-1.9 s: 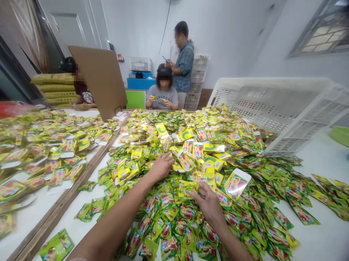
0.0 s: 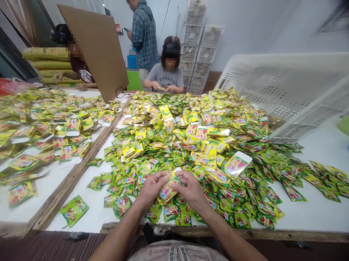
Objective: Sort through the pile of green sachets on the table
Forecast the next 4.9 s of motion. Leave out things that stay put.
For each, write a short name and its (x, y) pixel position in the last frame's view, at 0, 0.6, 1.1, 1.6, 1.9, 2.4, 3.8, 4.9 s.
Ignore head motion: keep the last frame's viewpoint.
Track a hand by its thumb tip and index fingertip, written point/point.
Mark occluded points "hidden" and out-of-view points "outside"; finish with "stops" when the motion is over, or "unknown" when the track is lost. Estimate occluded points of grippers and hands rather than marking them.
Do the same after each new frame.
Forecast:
yellow-green carton: hidden hidden (183, 151) (183, 151) (183, 151) (186, 146) (168, 185) (170, 176)
small yellow sachet: hidden (194, 157) (187, 173) (179, 178) (181, 175) (193, 171) (179, 170) hidden
left hand: (173, 178)/(174, 177) (133, 148)/(124, 144) (173, 176)/(169, 173) (178, 180)/(175, 178) (181, 173)/(177, 174) (195, 147)/(182, 139) (171, 177)/(173, 176) (171, 181)/(169, 172)
right hand: (170, 182)/(172, 180) (196, 163)/(194, 158) (185, 169)/(186, 168) (178, 175)/(179, 171) (182, 171)/(181, 165) (191, 172)/(191, 173) (178, 172)/(176, 166) (178, 174)/(184, 165)

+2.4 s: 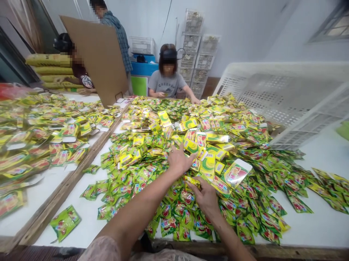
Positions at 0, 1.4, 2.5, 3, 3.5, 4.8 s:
yellow-green carton: (184, 154) (166, 197) (167, 187) (167, 187) (86, 87) hidden
yellow-green carton: hidden (127, 158) (127, 158) (127, 158) (127, 158) (126, 166)
small yellow sachet: (192, 181) (177, 181) hidden hidden hidden hidden
left hand: (194, 155)/(180, 147) (169, 188)/(171, 186) (168, 193)/(167, 182) (168, 187)/(163, 178) (71, 142)/(35, 142) (121, 170)/(118, 172)
right hand: (190, 182)/(190, 183) (176, 182)/(174, 176) (176, 185)/(183, 175) (173, 184)/(181, 172) (163, 158)/(164, 155) (162, 167)/(164, 165)

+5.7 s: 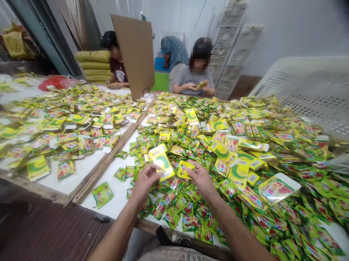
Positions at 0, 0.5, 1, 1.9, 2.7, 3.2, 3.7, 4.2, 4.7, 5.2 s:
yellow-green carton: (162, 165) (182, 185) (185, 187) (178, 190) (184, 191) (182, 190) (142, 158) hidden hidden hidden
small yellow sachet: (186, 170) (191, 175) (198, 178) hidden hidden hidden hidden hidden hidden hidden
small yellow sachet: hidden hidden hidden hidden hidden hidden hidden (178, 151) (188, 173) (192, 182)
green sachet: hidden hidden hidden hidden hidden hidden hidden hidden (208, 175) (200, 183)
left hand: (162, 172)/(159, 169) (183, 179)/(186, 176) (184, 187)/(185, 182) (179, 187)/(178, 183) (183, 188)/(184, 182) (182, 188)/(182, 182) (138, 151)/(134, 149) (177, 156)/(181, 153) (190, 166)/(186, 171) (193, 184)/(194, 181)
right hand: (184, 168)/(185, 165) (191, 176)/(190, 173) (196, 177)/(196, 179) (198, 175)/(197, 174) (193, 180)/(194, 185) (188, 182)/(185, 190) (207, 192)/(201, 181) (213, 180)/(209, 178) (208, 173)/(205, 179) (198, 180)/(201, 181)

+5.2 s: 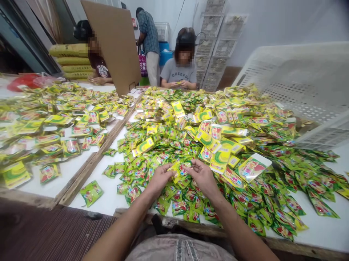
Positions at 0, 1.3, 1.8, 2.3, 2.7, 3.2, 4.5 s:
yellow-green carton: (143, 146) (163, 170) (174, 178) (175, 172) (176, 172) (177, 174) (166, 188)
small yellow sachet: (177, 170) (188, 163) (189, 169) hidden hidden hidden hidden
left hand: (179, 172)/(180, 169) (163, 168)/(158, 161) (177, 180)/(175, 173) (177, 174)/(174, 167) (178, 173)/(175, 167) (176, 176)/(173, 167) (170, 183)/(168, 172)
right hand: (182, 167)/(186, 168) (191, 161)/(190, 158) (186, 169)/(184, 167) (191, 157)/(194, 159) (189, 160)/(190, 163) (201, 160)/(200, 162) (188, 175)/(180, 171)

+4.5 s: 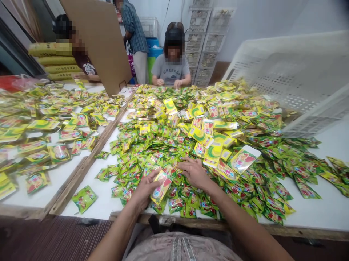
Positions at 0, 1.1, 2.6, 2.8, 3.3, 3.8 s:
left hand: (166, 180)/(164, 170) (170, 180)/(170, 167) (137, 139)/(130, 137) (149, 150)/(146, 148) (158, 153)/(158, 154) (157, 153)/(156, 152)
right hand: (184, 171)/(177, 167) (175, 171)/(171, 161) (174, 136)/(177, 131) (174, 137)/(176, 135) (175, 135)/(178, 132) (178, 143)/(182, 143)

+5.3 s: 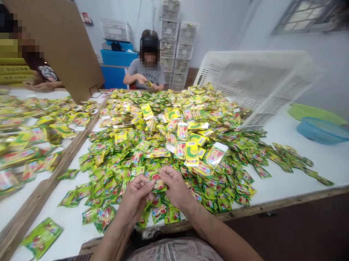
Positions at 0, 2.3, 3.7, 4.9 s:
yellow-green carton: (158, 153) (158, 153) (158, 153) (150, 192)
small yellow sachet: hidden (188, 122) (166, 172) (162, 167)
left hand: (155, 181)/(149, 186) (153, 170)/(147, 175) (159, 168)/(157, 170) (154, 187)/(148, 184)
right hand: (159, 173)/(160, 180) (185, 118)/(189, 123) (162, 173)/(162, 173) (159, 169)/(158, 167)

